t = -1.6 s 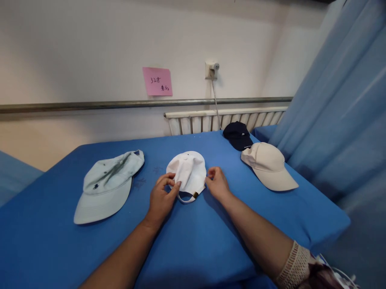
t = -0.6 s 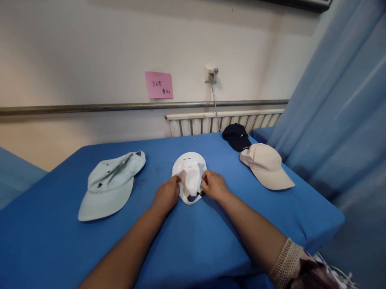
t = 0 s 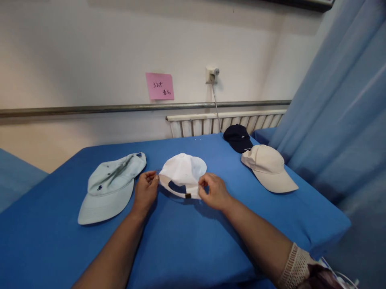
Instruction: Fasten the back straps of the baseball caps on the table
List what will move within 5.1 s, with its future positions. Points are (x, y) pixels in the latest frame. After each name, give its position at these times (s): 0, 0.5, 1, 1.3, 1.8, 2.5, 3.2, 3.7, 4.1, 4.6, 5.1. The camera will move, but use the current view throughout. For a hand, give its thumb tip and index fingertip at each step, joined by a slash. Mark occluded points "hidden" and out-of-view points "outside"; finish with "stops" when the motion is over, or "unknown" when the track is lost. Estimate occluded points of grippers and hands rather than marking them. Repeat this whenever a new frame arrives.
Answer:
white CK baseball cap: (183, 174) (181, 189) (179, 189) (175, 189) (186, 167) (213, 138) stops
left hand: (159, 175)/(156, 173) (153, 174)/(150, 172) (162, 179)/(158, 181) (152, 175)/(150, 178) (142, 173)/(140, 173) (170, 184)/(171, 186) (173, 187)/(174, 188) (165, 186)/(167, 182) (104, 185)/(87, 184) (109, 183)/(98, 185) (106, 178)/(105, 179)
right hand: (202, 190)/(199, 189) (212, 172)/(214, 167) (209, 175)/(212, 171) (205, 176)/(206, 181) (214, 167)/(216, 169) (222, 147)/(221, 148) (218, 147)/(217, 149) (213, 164)/(214, 162) (203, 183)/(203, 180) (200, 184)/(200, 182) (199, 184)/(199, 182)

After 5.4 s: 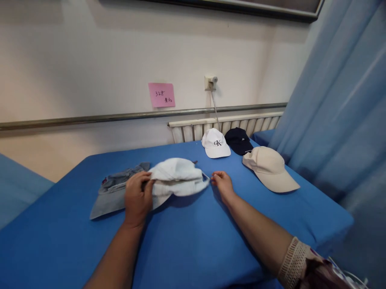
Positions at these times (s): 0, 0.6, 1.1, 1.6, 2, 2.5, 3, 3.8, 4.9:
pale blue baseball cap: (173, 179) (182, 195) (186, 180) (191, 180) (184, 176) (184, 175) (175, 172) (173, 173) (181, 182)
left hand: (153, 180)/(152, 181) (178, 191)/(175, 185) (183, 187)/(186, 174) (191, 194)/(189, 184) (166, 186)/(169, 182) (195, 202)/(195, 197) (177, 195)/(181, 192) (180, 197)/(183, 193) (187, 199)/(183, 193)
right hand: (213, 176)/(213, 175) (206, 186)/(206, 178) (204, 188)/(205, 179) (208, 182)/(209, 175) (208, 183)/(208, 180) (211, 184)/(208, 183) (204, 192)/(199, 188) (193, 183)/(192, 187) (194, 181)/(195, 175)

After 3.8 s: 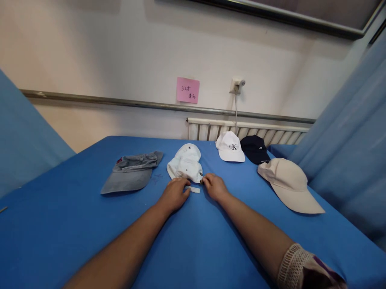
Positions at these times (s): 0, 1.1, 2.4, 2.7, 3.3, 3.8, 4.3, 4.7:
pale blue baseball cap: (185, 165) (194, 174) (200, 171) stops
left hand: (188, 189)/(192, 186) (198, 192)/(194, 186) (197, 186)/(192, 184) (196, 185)/(192, 183) (197, 189)/(196, 185) (197, 192)/(196, 188) (200, 204)/(203, 199) (199, 190)/(197, 194)
right hand: (203, 179)/(201, 183) (207, 175)/(208, 170) (200, 197)/(192, 190) (199, 195)/(193, 190) (202, 195)/(196, 189) (198, 198)/(197, 194) (203, 191)/(202, 188) (205, 186)/(207, 180)

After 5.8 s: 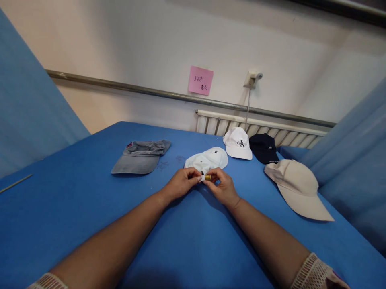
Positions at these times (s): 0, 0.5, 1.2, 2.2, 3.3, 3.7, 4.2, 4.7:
left hand: (203, 180)/(202, 182) (201, 179)/(202, 183) (200, 179)/(202, 182) (199, 179)/(200, 178) (200, 184)/(200, 180) (201, 183)/(201, 179) (199, 176)/(199, 172) (202, 180)/(202, 177)
right hand: (205, 182)/(207, 177) (204, 183)/(206, 178) (204, 184)/(204, 180) (203, 185)/(203, 181) (204, 181)/(205, 184) (210, 176)/(211, 180) (216, 170)/(217, 176) (206, 181)/(208, 179)

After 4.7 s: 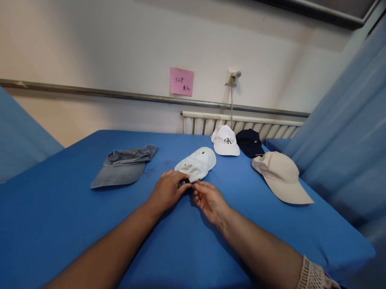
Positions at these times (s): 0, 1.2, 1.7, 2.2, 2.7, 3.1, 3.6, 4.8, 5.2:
left hand: (190, 184)/(190, 181) (194, 188)/(193, 184) (194, 187)/(195, 185) (194, 184)/(195, 183) (195, 183)/(195, 186) (194, 183)/(193, 186) (195, 183)/(193, 185) stops
right hand: (193, 185)/(196, 183) (198, 179)/(200, 184) (202, 177)/(204, 182) (199, 180)/(200, 181) (198, 180)/(198, 184) (195, 184)/(196, 185) (196, 183)/(196, 185) (197, 181)/(202, 186) (197, 181)/(202, 184)

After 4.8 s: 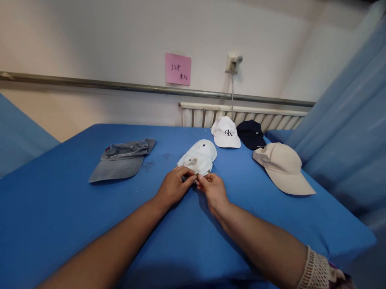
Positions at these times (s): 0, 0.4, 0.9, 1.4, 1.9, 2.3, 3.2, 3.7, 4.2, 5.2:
pale blue baseball cap: (197, 159) (197, 159) (197, 159) (197, 159) (195, 158) (195, 163) (196, 164) (193, 169) (192, 169) (196, 166)
left hand: (196, 177)/(195, 179) (195, 177)/(195, 177) (196, 177)/(195, 177) (194, 180)/(197, 171) (186, 172)/(188, 165) (187, 172)/(191, 164) (192, 179)/(194, 171) (192, 196)/(196, 184) (194, 189)/(195, 191) (191, 182)/(194, 180)
right hand: (196, 174)/(201, 179) (196, 174)/(201, 177) (196, 174)/(199, 175) (194, 175)/(196, 180) (199, 172)/(200, 163) (196, 171)/(193, 170) (198, 174)/(197, 177) (203, 193)/(198, 193) (207, 192)/(199, 192) (210, 184)/(200, 182)

